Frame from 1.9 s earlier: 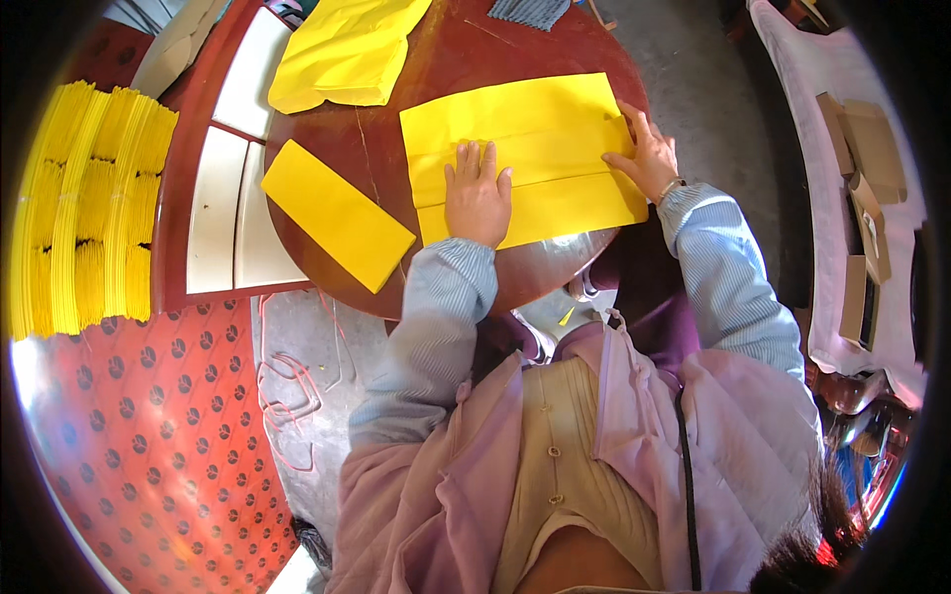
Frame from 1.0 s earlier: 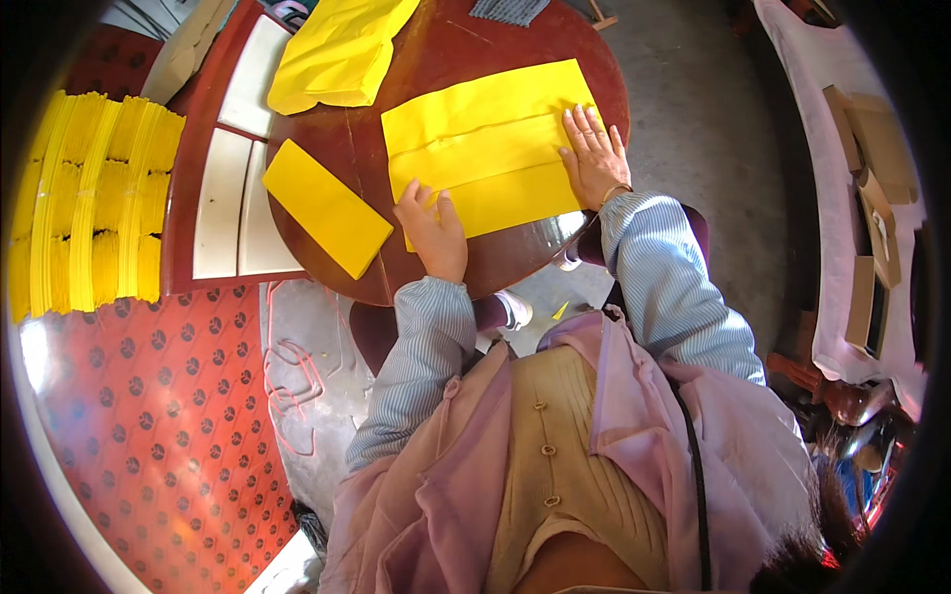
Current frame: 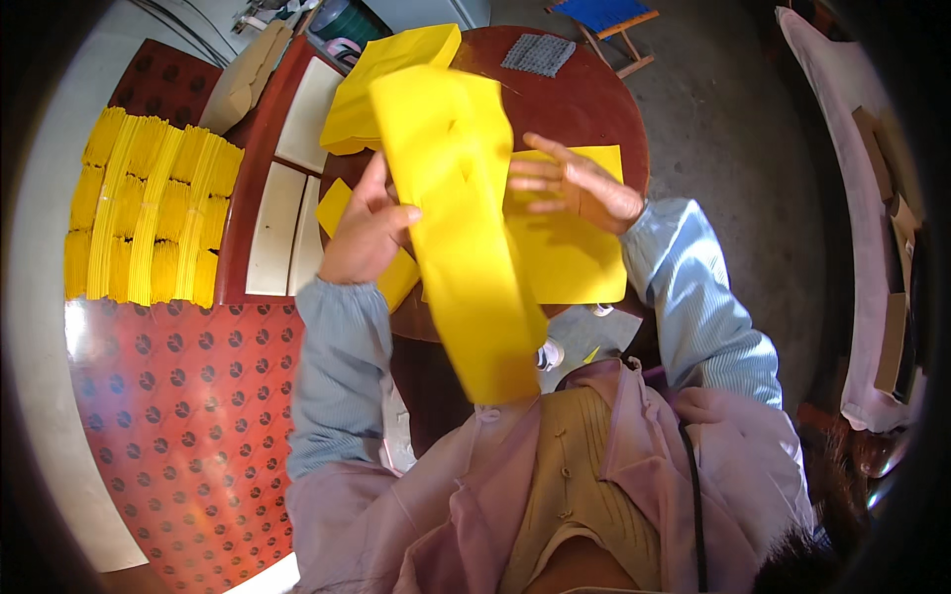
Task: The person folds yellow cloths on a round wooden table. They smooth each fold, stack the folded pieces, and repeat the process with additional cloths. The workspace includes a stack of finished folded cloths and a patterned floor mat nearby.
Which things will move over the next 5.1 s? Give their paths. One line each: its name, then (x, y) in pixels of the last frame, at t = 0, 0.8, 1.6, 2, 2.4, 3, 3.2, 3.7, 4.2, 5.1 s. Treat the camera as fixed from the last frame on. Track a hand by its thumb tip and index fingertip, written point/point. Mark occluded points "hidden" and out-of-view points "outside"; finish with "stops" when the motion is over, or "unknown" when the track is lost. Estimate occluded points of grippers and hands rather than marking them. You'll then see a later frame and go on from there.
creased yellow cloth: (461, 223) (534, 242) (541, 245) (532, 250) (525, 248) (533, 243) (531, 232) (527, 227) (531, 228) (536, 222)
left hand: (414, 203)/(412, 134) (523, 185)/(535, 164) (548, 242)/(550, 200) (467, 292)/(471, 252) (441, 312)/(448, 267) (456, 299)/(464, 286) (454, 287)/(452, 274) (464, 277)/(415, 244) (466, 274)/(411, 240) (514, 245)/(492, 209)
right hand: (560, 163)/(531, 139) (573, 259)/(559, 256) (624, 224)/(603, 194) (627, 250)/(606, 221) (628, 228)/(614, 215) (629, 227)/(604, 223) (631, 226)/(615, 215) (631, 205)/(629, 175) (636, 206)/(636, 159) (628, 208)/(629, 158)

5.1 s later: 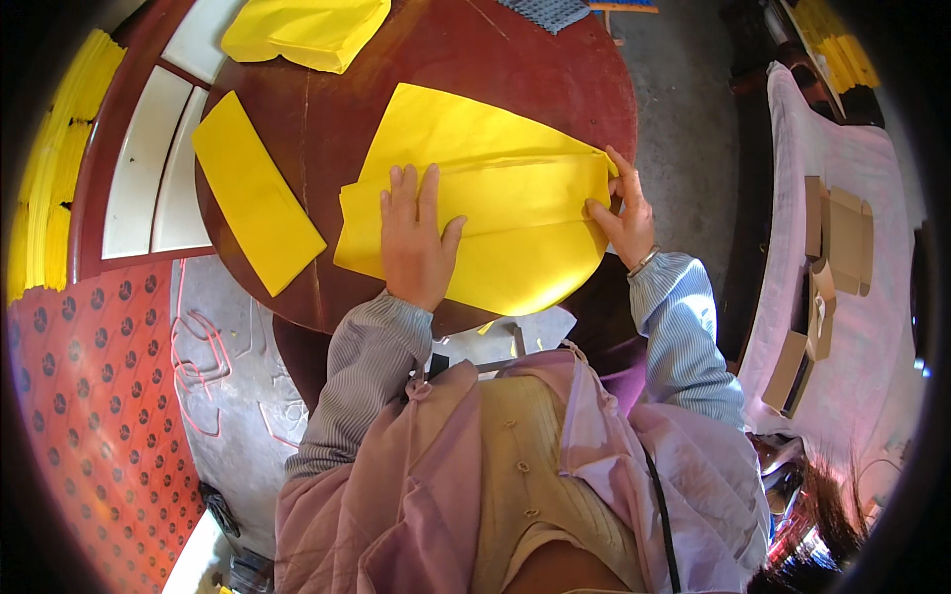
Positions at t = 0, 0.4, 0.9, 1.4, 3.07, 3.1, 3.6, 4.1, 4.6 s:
creased yellow cloth: (483, 196) (478, 193) (469, 173) (469, 175) (470, 188) (469, 188) (474, 190) (468, 188) (465, 196)
left hand: (451, 219)/(438, 171) (464, 207)/(439, 160) (450, 190)/(448, 151) (433, 198)/(415, 206) (442, 242)/(433, 211) (442, 241)/(432, 211) (443, 240)/(422, 226) (439, 215)/(432, 204) (411, 255)/(406, 240)
right hand: (590, 204)/(607, 152) (492, 207)/(494, 157) (485, 197)/(476, 160) (498, 197)/(502, 187) (517, 213)/(521, 207) (506, 211)/(508, 203) (547, 230)/(543, 217) (483, 219)/(482, 201) (492, 233)/(486, 214)

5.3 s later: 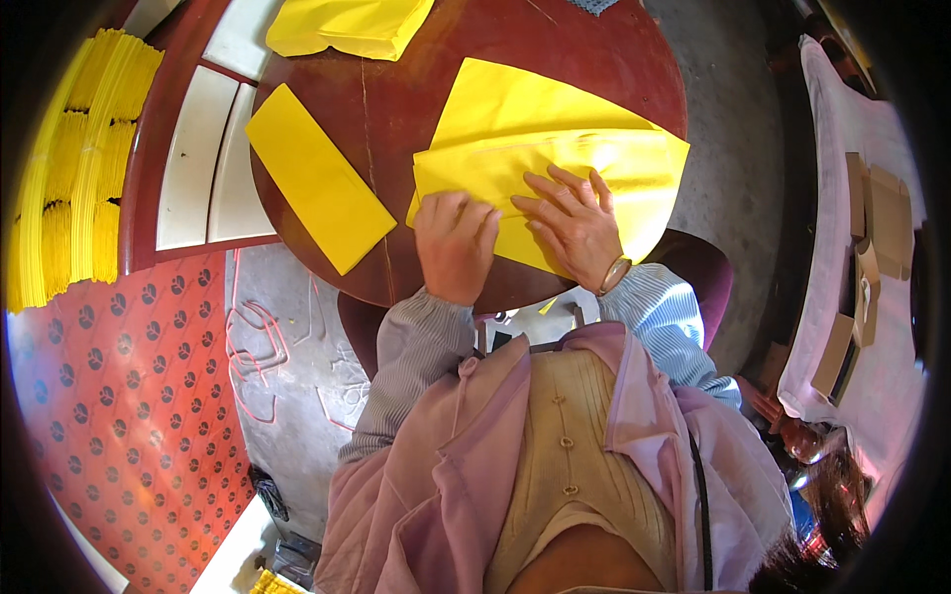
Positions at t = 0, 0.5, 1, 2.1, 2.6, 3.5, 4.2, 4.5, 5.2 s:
creased yellow cloth: (532, 175) (543, 171) (531, 172) (534, 180) (532, 163) (539, 159) (544, 152) (538, 151) (537, 158)
left hand: (495, 216)/(489, 201) (479, 222)/(470, 220) (484, 227)/(489, 212) (499, 238)/(500, 221) (499, 211)/(496, 192) (470, 208)/(463, 199) (535, 185)/(513, 132) (537, 186)/(512, 133) (517, 191)/(453, 137)
right hand: (535, 223)/(521, 202) (618, 210)/(617, 195) (522, 214)/(512, 195) (528, 241)/(513, 216) (552, 225)/(547, 198) (618, 198)/(619, 173) (632, 199)/(637, 173) (541, 193)/(539, 143) (600, 150)/(612, 108)

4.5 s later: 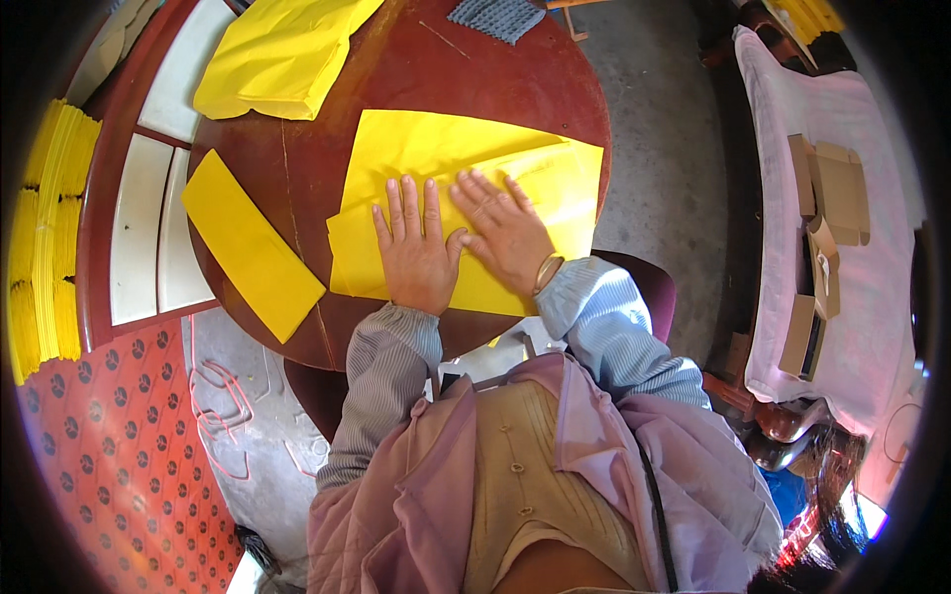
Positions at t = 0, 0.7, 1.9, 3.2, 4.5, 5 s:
creased yellow cloth: (458, 196) (460, 203) (454, 197) (481, 212) (285, 220) (268, 219)
left hand: (461, 231)/(430, 181) (441, 239)/(371, 194) (456, 272)/(451, 257) (450, 234)/(452, 218) (222, 217)/(211, 217) (317, 265)/(262, 226)
right hand: (465, 239)/(458, 188) (523, 185)/(532, 139) (534, 150)/(540, 141) (564, 198)/(551, 190) (316, 252)/(315, 234) (310, 250)/(306, 229)

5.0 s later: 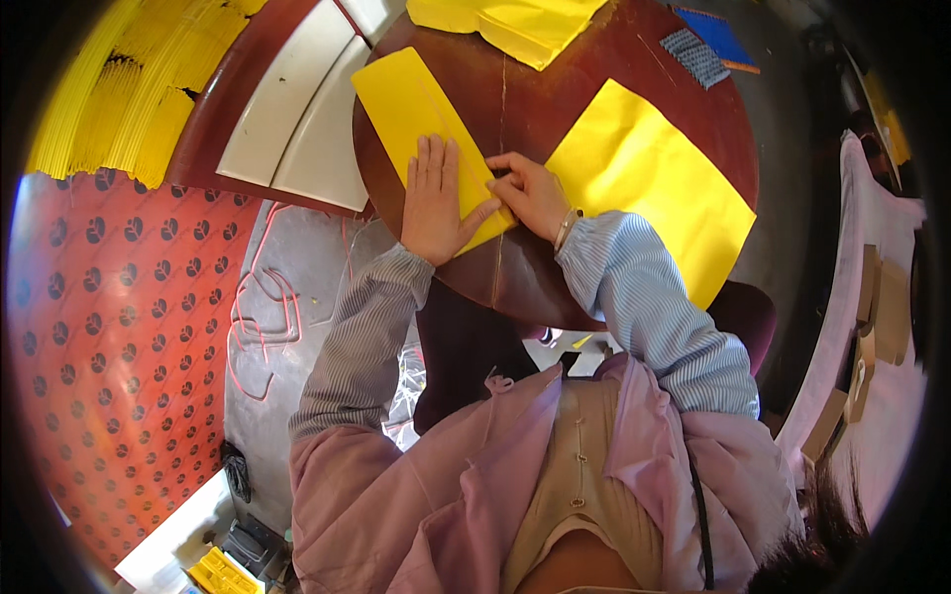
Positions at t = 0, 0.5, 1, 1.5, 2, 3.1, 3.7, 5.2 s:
creased yellow cloth: (429, 144) (446, 152) (485, 113) stops
flat yellow cloth: (657, 186) (652, 201) (670, 218) (680, 198) (656, 182) (648, 174) stops
bunch of yellow cloths: (508, 21) (508, 21) (508, 21) (508, 21) (508, 21) (508, 21) outside outside
left hand: (492, 203)/(450, 142) (503, 219)/(474, 152) (609, 262)/(622, 226) (612, 244)/(617, 214) (607, 239)/(620, 209) (533, 67)/(538, 36) (545, 52)/(538, 29) (514, 20)/(531, 3)
right hand: (491, 185)/(489, 165) (645, 266)/(644, 244) (686, 297)/(701, 282) (722, 246)/(728, 229) (707, 249)/(710, 231) (684, 212)/(686, 195) (638, 207)/(633, 198) (552, 25)/outside

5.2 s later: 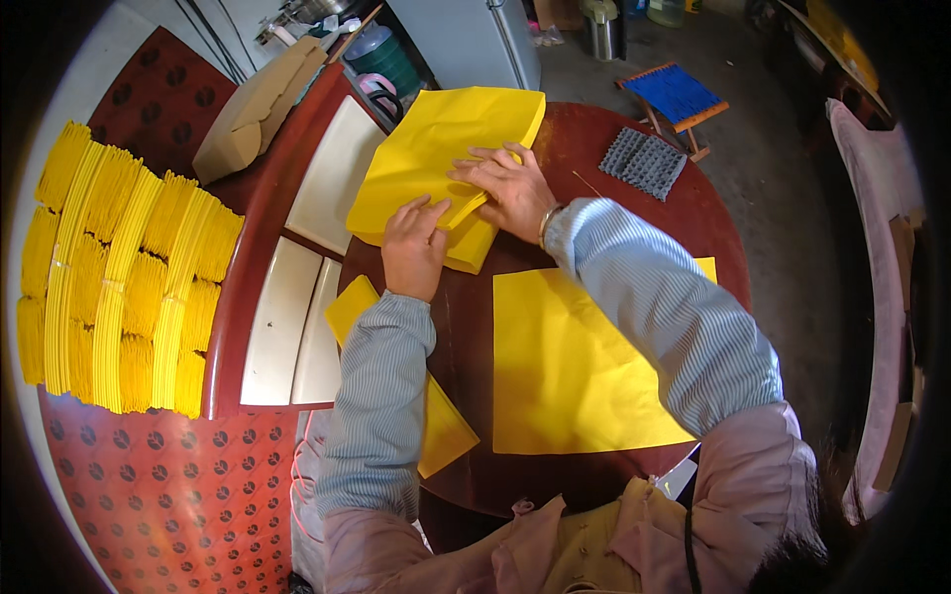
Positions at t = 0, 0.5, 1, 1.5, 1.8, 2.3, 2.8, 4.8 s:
bunch of yellow cloths: (446, 160) (431, 151) (417, 148) (615, 362) (610, 367) (619, 388) (607, 366) (601, 366)
left hand: (436, 226)/(443, 202) (347, 156)/(368, 124) (185, 241)/(186, 209) (488, 305)/(494, 291) (506, 313)/(496, 306) (504, 351)/(492, 326) (505, 328)/(483, 307) (568, 342)/(521, 304)
right hand: (481, 206)/(459, 172) (506, 113)/(499, 100) (695, 71)/(672, 46) (718, 276)/(706, 267) (706, 287)/(707, 277) (724, 334)/(729, 298) (700, 323)/(717, 289) unknown

